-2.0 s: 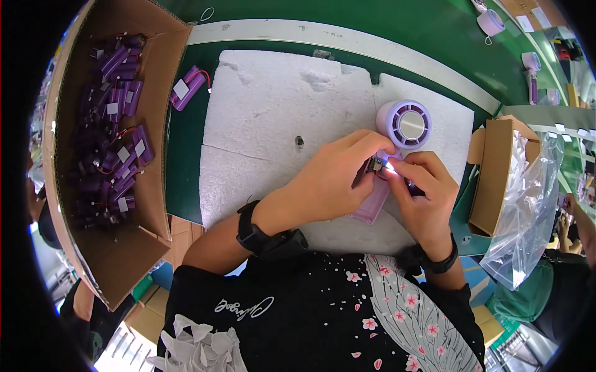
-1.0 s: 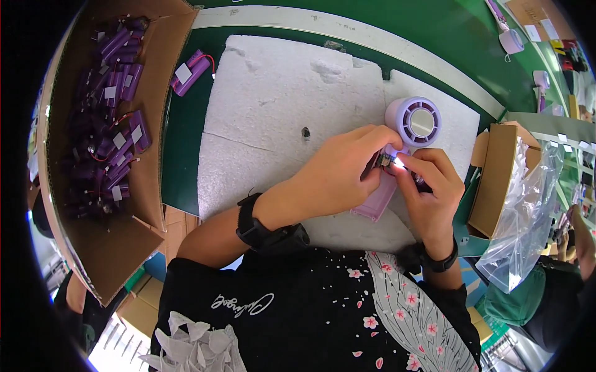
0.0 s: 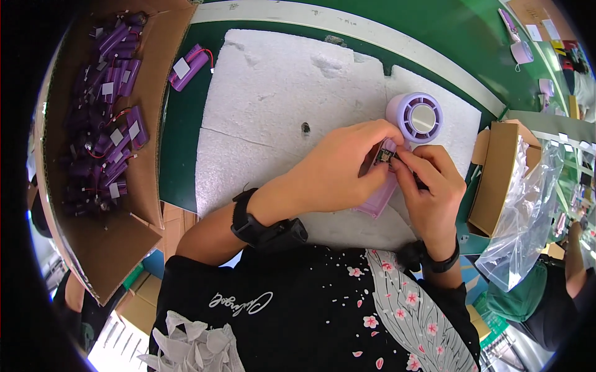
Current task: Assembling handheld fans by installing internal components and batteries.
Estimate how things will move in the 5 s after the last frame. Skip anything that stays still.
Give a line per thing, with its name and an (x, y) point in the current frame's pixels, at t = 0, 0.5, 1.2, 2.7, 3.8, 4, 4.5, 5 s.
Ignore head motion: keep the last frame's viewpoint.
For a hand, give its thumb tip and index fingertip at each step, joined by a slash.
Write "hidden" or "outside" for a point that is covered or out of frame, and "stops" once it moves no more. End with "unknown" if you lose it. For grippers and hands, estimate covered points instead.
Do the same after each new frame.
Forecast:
lavender handheld fan body: (401, 147) (399, 145) (393, 137) (384, 135) (386, 131) (387, 134) (391, 134) (393, 134)
purple battery pack: (421, 182) (417, 179) (420, 169) (414, 168) (406, 212) (406, 210) (382, 191) (383, 186)
small green circuit board: (386, 156) (397, 164) (388, 151) (376, 148) (382, 149) (389, 152) hidden hidden
left hand: (378, 166)/(398, 143) (379, 156)/(401, 156) (373, 157)/(402, 145) (364, 153)/(389, 139) (374, 159)/(394, 139) (375, 159)/(395, 141) (381, 155)/(396, 143) (374, 154)/(400, 140)
right hand: (397, 166)/(403, 153) (393, 184)/(406, 159) (429, 175)/(436, 163) (459, 180)/(467, 171) (404, 251)/(397, 165) (402, 241)/(404, 167) (383, 216)/(390, 165) (382, 210)/(393, 176)

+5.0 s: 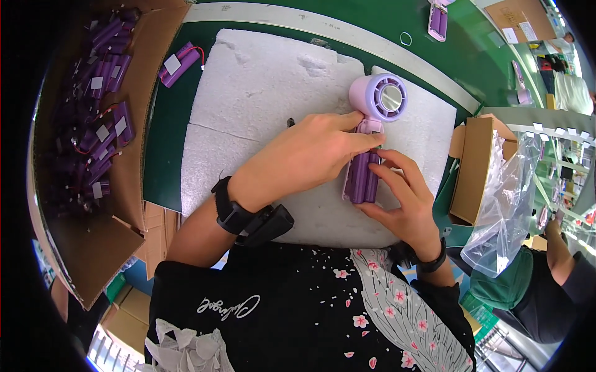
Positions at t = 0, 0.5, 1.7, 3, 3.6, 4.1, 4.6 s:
lavender handheld fan body: (372, 129) (371, 129) (372, 131) (524, 24) stops
purple battery pack: (364, 178) (361, 175) (360, 175) (511, 24) stops
purple battery pack: (179, 64) (179, 64) (179, 64) (291, 78) (389, 126) (378, 109) (385, 123)
left hand: (354, 149)/(379, 135) (362, 151)/(382, 137) (361, 165)/(385, 126) (282, 89)/(285, 42) (386, 113)/(384, 104) (374, 87)/(381, 89) (378, 87)/(385, 93)
right hand: (363, 204)/(373, 169) (361, 201)/(375, 185) (367, 186)/(375, 147) (341, 157)/(342, 133) (367, 134)/(370, 111) (367, 132)/(372, 95) (379, 143)/(383, 105)

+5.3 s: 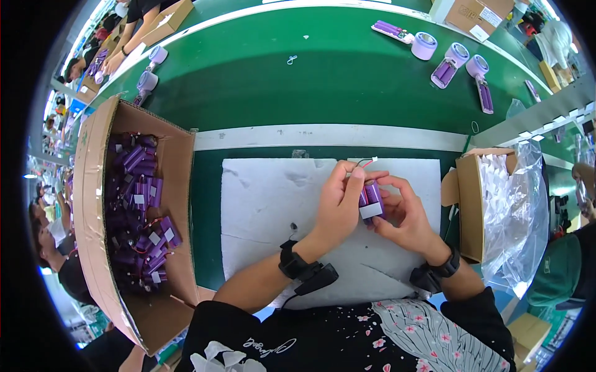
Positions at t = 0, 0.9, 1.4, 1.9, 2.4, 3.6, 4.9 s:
purple battery pack: (370, 202) (370, 184) (383, 191) (386, 192) (385, 190) (388, 192) (382, 190)
left hand: (359, 167)/(366, 173) (376, 179)/(388, 176) (388, 194)/(388, 177) (392, 199)/(389, 177) (392, 197)/(389, 177) (394, 202)/(392, 179) (392, 196)/(387, 174)
right hand: (375, 221)/(376, 182) (384, 202)/(391, 172) (380, 207)/(382, 206) (384, 209)/(386, 208) (385, 208)/(386, 207) (386, 208)/(385, 202) (384, 206)/(383, 199)

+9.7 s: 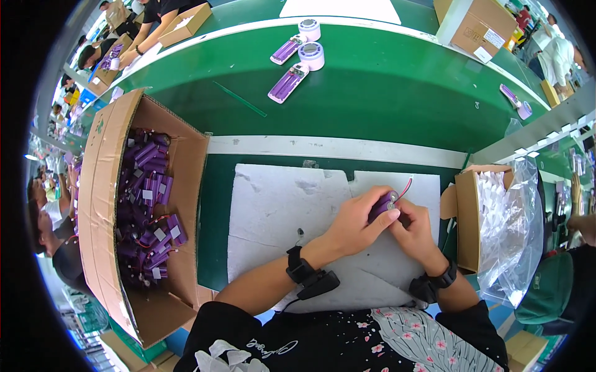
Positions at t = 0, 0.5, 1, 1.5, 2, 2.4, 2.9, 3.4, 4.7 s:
right hand: (386, 217)/(388, 214) (386, 217)/(389, 215) (387, 216)/(389, 214) (389, 215)/(390, 211) (389, 213)/(392, 207) (390, 213)/(392, 205) (391, 213)/(393, 202) (392, 209)/(390, 198) (391, 209)/(389, 205)

